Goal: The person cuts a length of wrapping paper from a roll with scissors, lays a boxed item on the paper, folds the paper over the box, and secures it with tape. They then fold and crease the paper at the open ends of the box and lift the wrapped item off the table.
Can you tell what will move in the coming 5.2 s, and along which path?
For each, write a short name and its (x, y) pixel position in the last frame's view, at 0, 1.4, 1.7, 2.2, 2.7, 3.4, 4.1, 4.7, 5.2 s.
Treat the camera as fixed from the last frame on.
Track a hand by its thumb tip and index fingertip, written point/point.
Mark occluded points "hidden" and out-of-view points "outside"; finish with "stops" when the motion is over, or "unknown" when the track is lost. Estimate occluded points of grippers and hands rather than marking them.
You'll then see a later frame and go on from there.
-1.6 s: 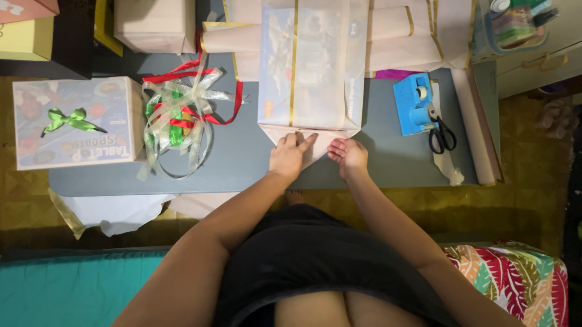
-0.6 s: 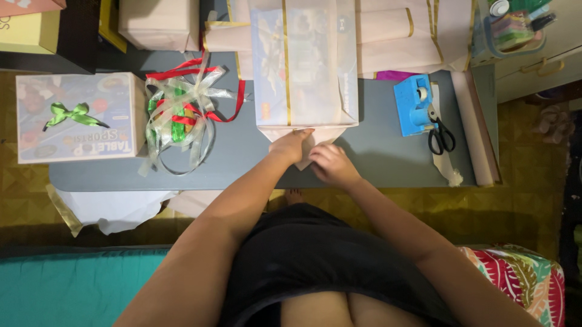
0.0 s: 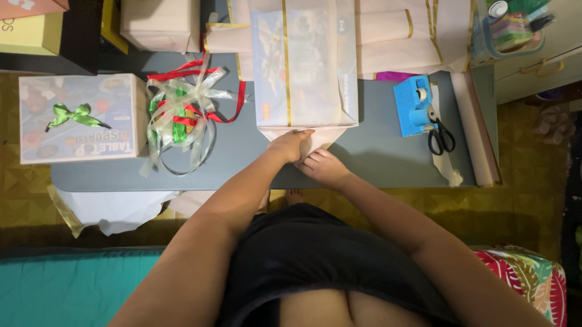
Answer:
box wrapped in pale pink gold-edged paper: (306, 71) (304, 93) (305, 93) (305, 94) (305, 94) (305, 94) stops
left hand: (295, 157)/(313, 129) (305, 142)/(307, 137) (305, 142)/(307, 137) (298, 132)/(306, 127) (303, 130)/(300, 115) (314, 164)/(306, 140) (315, 166)/(308, 138) (310, 155)/(310, 138) (306, 178)/(319, 170)
right hand: (309, 171)/(298, 163) (320, 167)/(312, 160) (319, 157)/(311, 151) (311, 134)/(310, 130) (306, 132)/(307, 126) (308, 130)/(307, 123) (307, 114)/(298, 96) (334, 116)/(333, 111) (330, 143)/(325, 138)

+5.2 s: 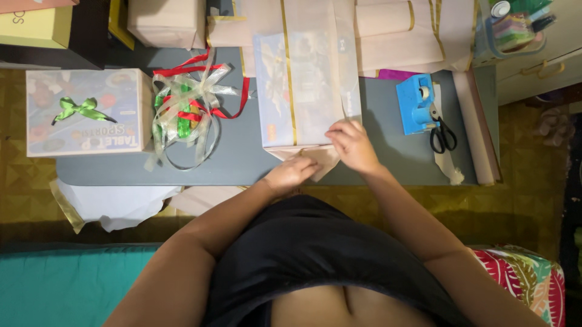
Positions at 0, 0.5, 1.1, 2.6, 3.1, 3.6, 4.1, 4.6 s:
left hand: (308, 175)/(321, 167) (307, 180)/(316, 172) (308, 162)/(315, 154) (308, 133)/(304, 124) (307, 146)/(310, 133) stops
right hand: (332, 140)/(327, 135) (316, 162)/(303, 147) (322, 148)/(319, 136) (312, 128)/(315, 125) (316, 129)/(314, 121) (319, 132)/(311, 123) (335, 128)/(337, 123) (410, 134)/(443, 132)

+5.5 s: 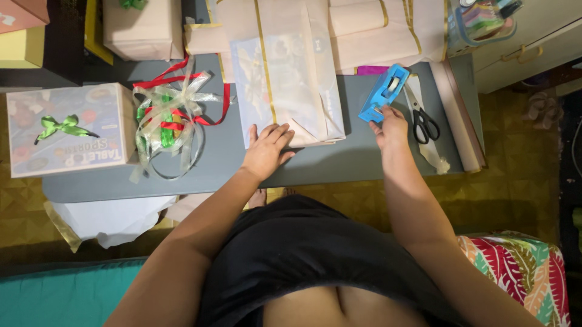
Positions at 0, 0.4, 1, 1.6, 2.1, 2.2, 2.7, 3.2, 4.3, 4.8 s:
left hand: (292, 156)/(291, 133) (292, 156)/(291, 132) (293, 156)/(292, 132) (298, 154)/(295, 132) (300, 156)/(297, 128) (301, 155)/(298, 129) (301, 157)/(298, 128) (304, 153)/(295, 122) (286, 127)/(275, 102) (249, 76)/(243, 83)
right hand: (385, 101)/(386, 100) (390, 103)/(386, 103) (368, 112)/(365, 116) (295, 117)/(297, 114) (299, 119)/(299, 116) (298, 119)/(298, 116) (299, 121)/(299, 117) (296, 123)/(301, 109) (314, 79)/(317, 71) (328, 73)/(342, 71)

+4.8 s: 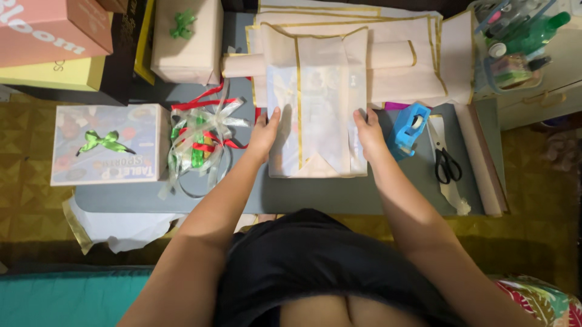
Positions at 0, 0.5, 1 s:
box wrapped in pale pink gold-edged paper: (316, 114) (329, 85) (336, 111)
left hand: (279, 105)/(270, 108) (282, 114)/(265, 96) (297, 138)/(249, 98)
right hand: (353, 106)/(366, 104) (368, 116)/(386, 100) (379, 131)/(410, 106)

